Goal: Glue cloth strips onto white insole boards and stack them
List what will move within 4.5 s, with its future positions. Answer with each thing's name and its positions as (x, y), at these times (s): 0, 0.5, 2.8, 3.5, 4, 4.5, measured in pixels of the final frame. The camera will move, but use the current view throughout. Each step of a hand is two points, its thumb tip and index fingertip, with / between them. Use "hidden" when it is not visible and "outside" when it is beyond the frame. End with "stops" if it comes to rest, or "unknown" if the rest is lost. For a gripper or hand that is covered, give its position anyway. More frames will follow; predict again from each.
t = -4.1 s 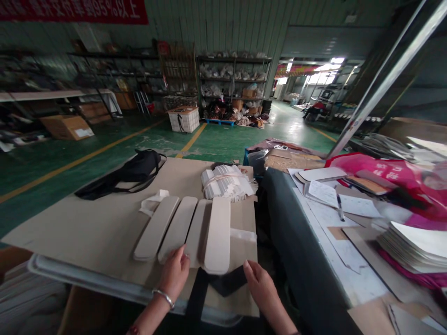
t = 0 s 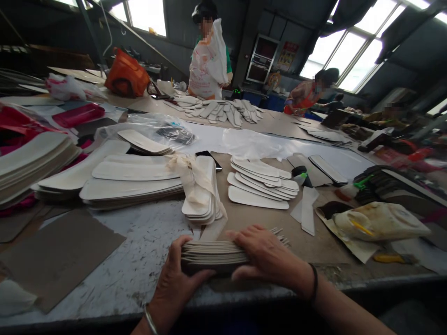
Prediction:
thick stack of white insole boards: (227, 255) (222, 252) hidden hidden (193, 286) (196, 277)
small bunch of white insole boards: (264, 174) (264, 174) hidden (270, 174) (203, 237) (202, 248)
left hand: (206, 263)/(189, 240) (195, 259)/(181, 233) unknown
right hand: (236, 271)/(234, 236) (265, 250)/(259, 233) unknown

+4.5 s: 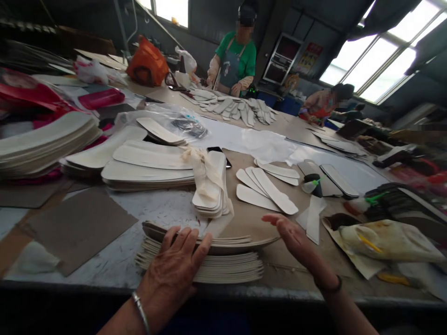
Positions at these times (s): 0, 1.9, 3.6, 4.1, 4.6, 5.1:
thick stack of white insole boards: (201, 265) (194, 250) (191, 253) (149, 261) (198, 260) (176, 261)
left hand: (199, 276)/(211, 236) (132, 238)/(147, 228) (127, 235)/(139, 224) (163, 266)/(139, 217) (203, 288)/(201, 244) (183, 271)/(199, 246)
right hand: (274, 218)/(260, 218) (250, 235)/(238, 229) (223, 273)/(238, 228) unknown

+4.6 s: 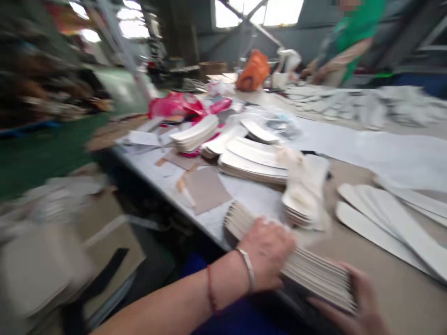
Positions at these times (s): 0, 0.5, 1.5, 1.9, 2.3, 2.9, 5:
thick stack of white insole boards: (290, 258) (266, 246) (277, 245) (276, 245) (276, 245) (277, 245) (291, 253)
left hand: (292, 287)/(295, 245) (268, 258)/(290, 246) (272, 262)/(293, 241) (273, 263)/(292, 241) (272, 261)/(293, 241) (272, 263)/(291, 241) (284, 276)/(290, 240)

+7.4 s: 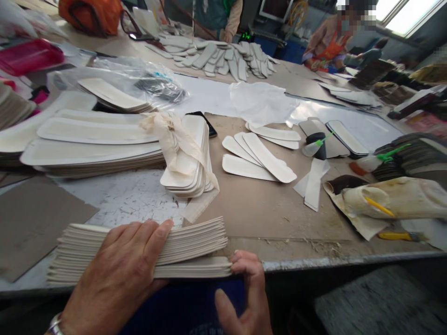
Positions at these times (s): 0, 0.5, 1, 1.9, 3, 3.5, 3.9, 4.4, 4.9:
right hand: (226, 285)/(234, 266) (230, 277)/(232, 238) (222, 273)/(229, 243) (218, 273)/(228, 243) (218, 269)/(231, 231) (217, 268)/(227, 233) (215, 268)/(223, 231) (210, 271)/(219, 232) (206, 271)/(219, 235)

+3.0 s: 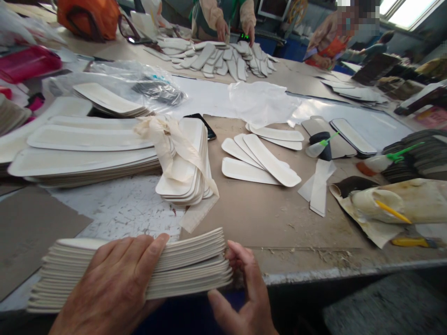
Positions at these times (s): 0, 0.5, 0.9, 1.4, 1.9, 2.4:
right hand: (217, 288)/(231, 245) (215, 286)/(226, 247) (213, 287)/(222, 246) (208, 291)/(218, 246) (203, 290)/(217, 250) (200, 290)/(219, 252)

